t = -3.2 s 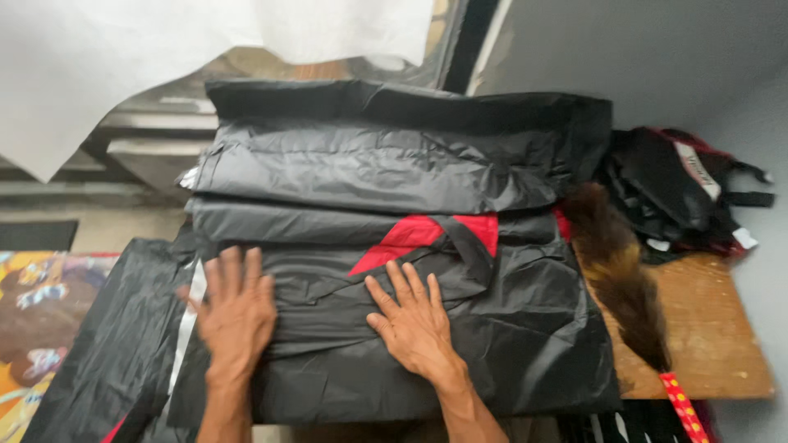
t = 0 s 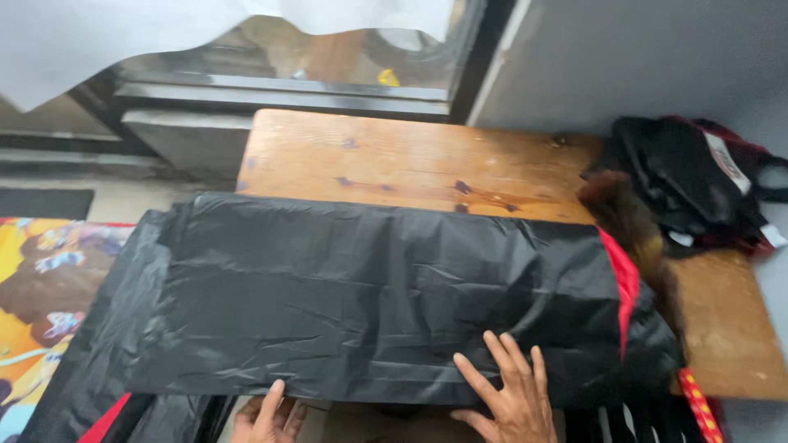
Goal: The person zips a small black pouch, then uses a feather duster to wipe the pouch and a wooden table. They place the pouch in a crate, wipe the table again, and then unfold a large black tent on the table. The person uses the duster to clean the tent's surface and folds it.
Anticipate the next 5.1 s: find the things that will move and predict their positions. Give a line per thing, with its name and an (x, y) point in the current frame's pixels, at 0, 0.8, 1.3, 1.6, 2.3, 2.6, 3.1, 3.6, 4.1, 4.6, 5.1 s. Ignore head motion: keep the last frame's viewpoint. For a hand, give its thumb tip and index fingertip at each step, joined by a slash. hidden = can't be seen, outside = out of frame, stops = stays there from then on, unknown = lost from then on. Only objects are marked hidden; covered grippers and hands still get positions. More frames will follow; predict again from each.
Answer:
black tent fabric with red trim: (394, 302) (418, 265) (422, 264) (411, 273) (403, 260) (402, 256) (416, 259) (416, 252) (412, 267) (402, 269) (409, 264)
left hand: (276, 387)/(271, 404) (206, 324)/(153, 313) (232, 186)/(223, 199) (302, 187)/(283, 163) (365, 217)/(341, 172) (365, 214)/(340, 173) (360, 212)/(331, 172) (340, 202)/(322, 169) (289, 185)/(271, 164) (288, 182)/(270, 165) (282, 185)/(268, 163)
right hand: (460, 417)/(465, 362) (482, 341)/(486, 302) (474, 331)/(477, 301) (468, 275)/(485, 238) (366, 221)/(386, 182) (452, 207)/(483, 178) (539, 207)/(575, 187) (554, 216)/(576, 187) (553, 220)/(573, 191) (487, 198)/(517, 171) (287, 222)/(307, 185)

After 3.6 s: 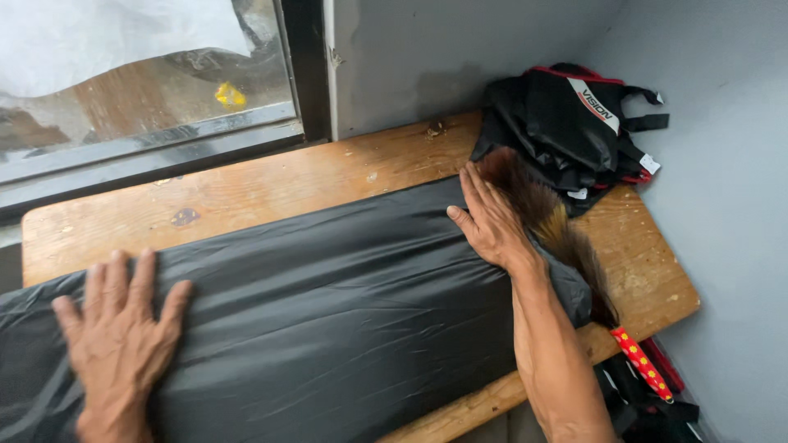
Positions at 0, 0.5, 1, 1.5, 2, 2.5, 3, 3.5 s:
black tent fabric with red trim: (314, 320) (317, 336) (304, 347) (310, 340) (301, 342) (307, 338) (306, 344) (311, 338)
left hand: (189, 298)/(148, 261) (105, 301)/(67, 278) (96, 303)/(62, 284) (89, 308)/(54, 285) (86, 303)/(52, 279) (88, 304)/(57, 276) (298, 263)/(265, 215) (403, 243)/(372, 214)
right hand: (454, 218)/(465, 176) (455, 219)/(464, 179) (374, 225)/(397, 182) (111, 365)/(125, 300) (283, 264)/(299, 217) (444, 211)/(463, 175) (441, 211)/(463, 175) (440, 215)/(457, 181)

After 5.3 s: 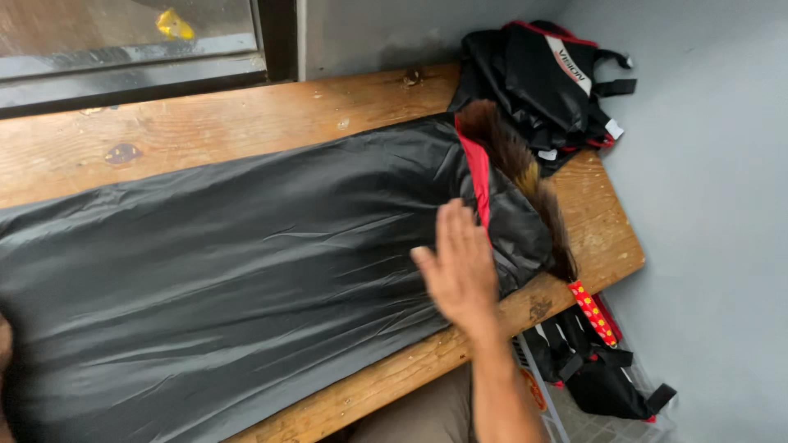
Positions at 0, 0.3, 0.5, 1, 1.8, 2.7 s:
black tent fabric with red trim: (240, 277) (240, 284) (244, 292) (273, 282) (274, 291) (288, 278)
right hand: (412, 261)/(438, 216) (427, 257)/(454, 213) (313, 254)/(348, 197) (162, 268)/(178, 196) (418, 171)/(441, 135) (417, 165)/(440, 136)

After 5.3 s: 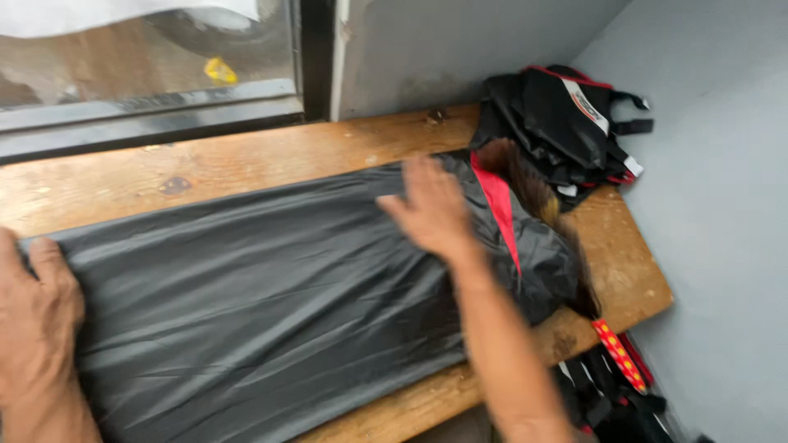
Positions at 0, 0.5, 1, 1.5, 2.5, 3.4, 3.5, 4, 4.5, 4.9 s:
black tent fabric with red trim: (289, 302) (295, 315) (287, 302) (290, 307) (307, 297) (307, 288) (301, 297) (292, 290) (279, 302) (285, 298)
right hand: (380, 204)/(406, 166) (439, 198)/(466, 165) (441, 197)/(467, 165) (439, 196)/(466, 164) (439, 193)/(465, 167) (164, 293)/(198, 221) (227, 264)/(259, 200) (423, 192)/(454, 160) (419, 195)/(448, 162) (425, 195)/(455, 163)

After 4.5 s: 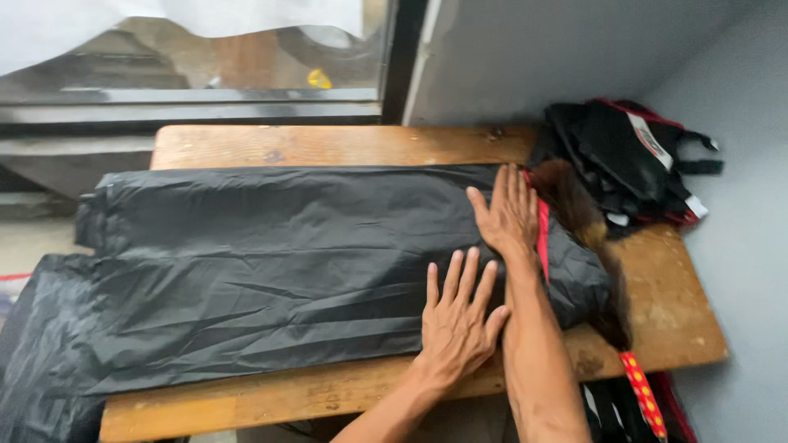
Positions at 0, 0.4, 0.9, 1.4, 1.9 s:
left hand: (506, 313)/(491, 267) (314, 300)/(290, 262) (198, 314)/(145, 292) (195, 313)/(139, 290) (293, 286)/(254, 252)
right hand: (473, 199)/(506, 174) (479, 200)/(513, 176) (478, 200)/(512, 176) (478, 199)/(512, 174) (298, 338)/(322, 275)

